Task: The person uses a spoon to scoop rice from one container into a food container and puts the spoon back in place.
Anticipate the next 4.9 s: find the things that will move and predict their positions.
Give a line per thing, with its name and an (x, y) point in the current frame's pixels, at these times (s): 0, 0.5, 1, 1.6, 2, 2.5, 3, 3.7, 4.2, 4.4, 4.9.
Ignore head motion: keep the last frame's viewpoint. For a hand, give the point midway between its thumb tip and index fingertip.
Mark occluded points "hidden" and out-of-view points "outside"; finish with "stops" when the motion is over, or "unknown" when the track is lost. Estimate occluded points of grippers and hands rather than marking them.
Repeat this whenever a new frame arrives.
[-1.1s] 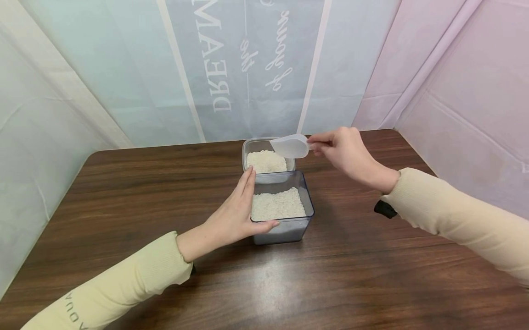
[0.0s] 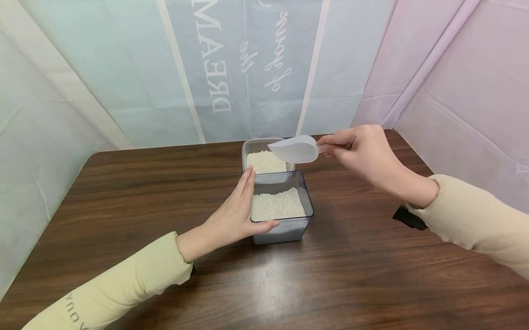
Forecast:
translucent plastic scoop: (297, 149) (298, 162) (293, 172) (287, 182) (285, 184) (280, 187) (276, 192) (275, 195) (276, 200) stops
right hand: (328, 145) (327, 155) (322, 164) (315, 175) (309, 179) (302, 182) (292, 187) (290, 189) (293, 193) stops

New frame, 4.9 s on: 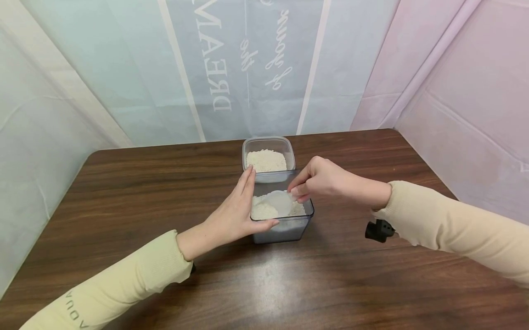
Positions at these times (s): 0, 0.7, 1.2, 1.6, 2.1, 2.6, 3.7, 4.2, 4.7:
translucent plastic scoop: (277, 203) (277, 202) (280, 198) (281, 194) (284, 191) (290, 185) (298, 166) (298, 158) (295, 154)
right hand: (296, 193) (299, 189) (305, 185) (309, 182) (314, 179) (321, 174) (333, 159) (331, 153) (328, 149)

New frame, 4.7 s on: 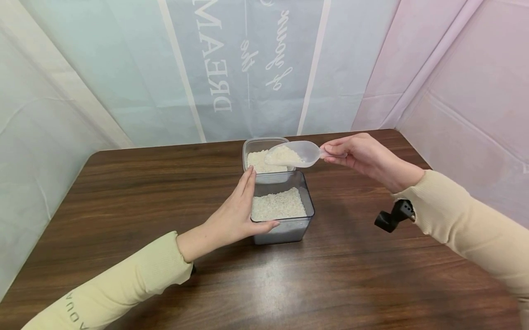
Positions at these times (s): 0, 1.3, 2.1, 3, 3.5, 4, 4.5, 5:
translucent plastic scoop: (295, 154) (293, 158) (299, 157) (303, 153) (302, 149) (303, 143) (303, 145) (304, 154)
right hand: (328, 149) (321, 152) (328, 152) (329, 146) (329, 143) (331, 136) (332, 138) (335, 146)

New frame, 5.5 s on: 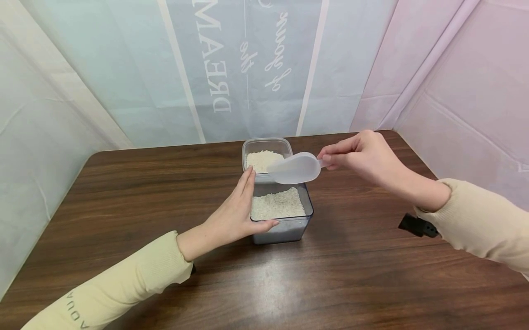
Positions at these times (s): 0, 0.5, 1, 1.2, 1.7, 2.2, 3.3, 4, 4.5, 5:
translucent plastic scoop: (297, 169) (294, 177) (288, 180) (286, 182) (282, 187) (277, 191) (277, 203) (277, 204) (279, 199) (281, 196)
right hand: (326, 159) (319, 168) (310, 173) (308, 174) (300, 179) (294, 184) (296, 195) (298, 191) (304, 185) (310, 183)

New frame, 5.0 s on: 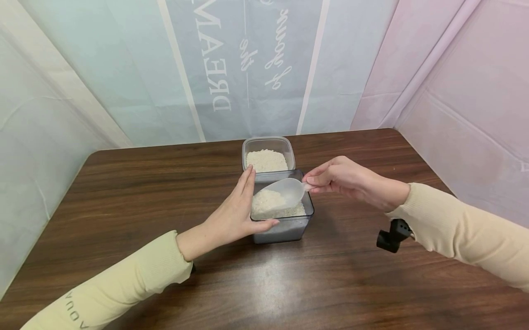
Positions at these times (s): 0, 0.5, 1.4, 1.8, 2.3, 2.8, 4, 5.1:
translucent plastic scoop: (282, 195) (286, 191) (295, 173) (294, 162) (293, 150) stops
right hand: (311, 182) (318, 179) (331, 165) (330, 155) (327, 146) (327, 142) (323, 143) (316, 147)

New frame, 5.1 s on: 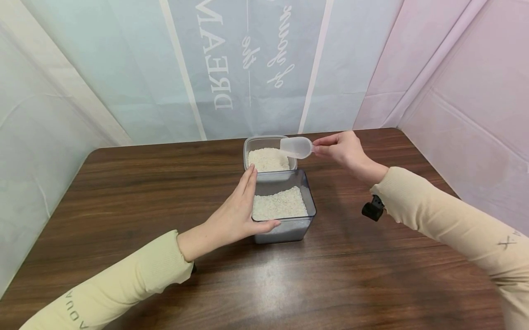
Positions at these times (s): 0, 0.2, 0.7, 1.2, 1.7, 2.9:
translucent plastic scoop: (298, 147) (298, 145) (300, 137) (299, 140) (298, 146) (292, 189)
right hand: (318, 147) (319, 145) (324, 136) (328, 140) (329, 145) (320, 179)

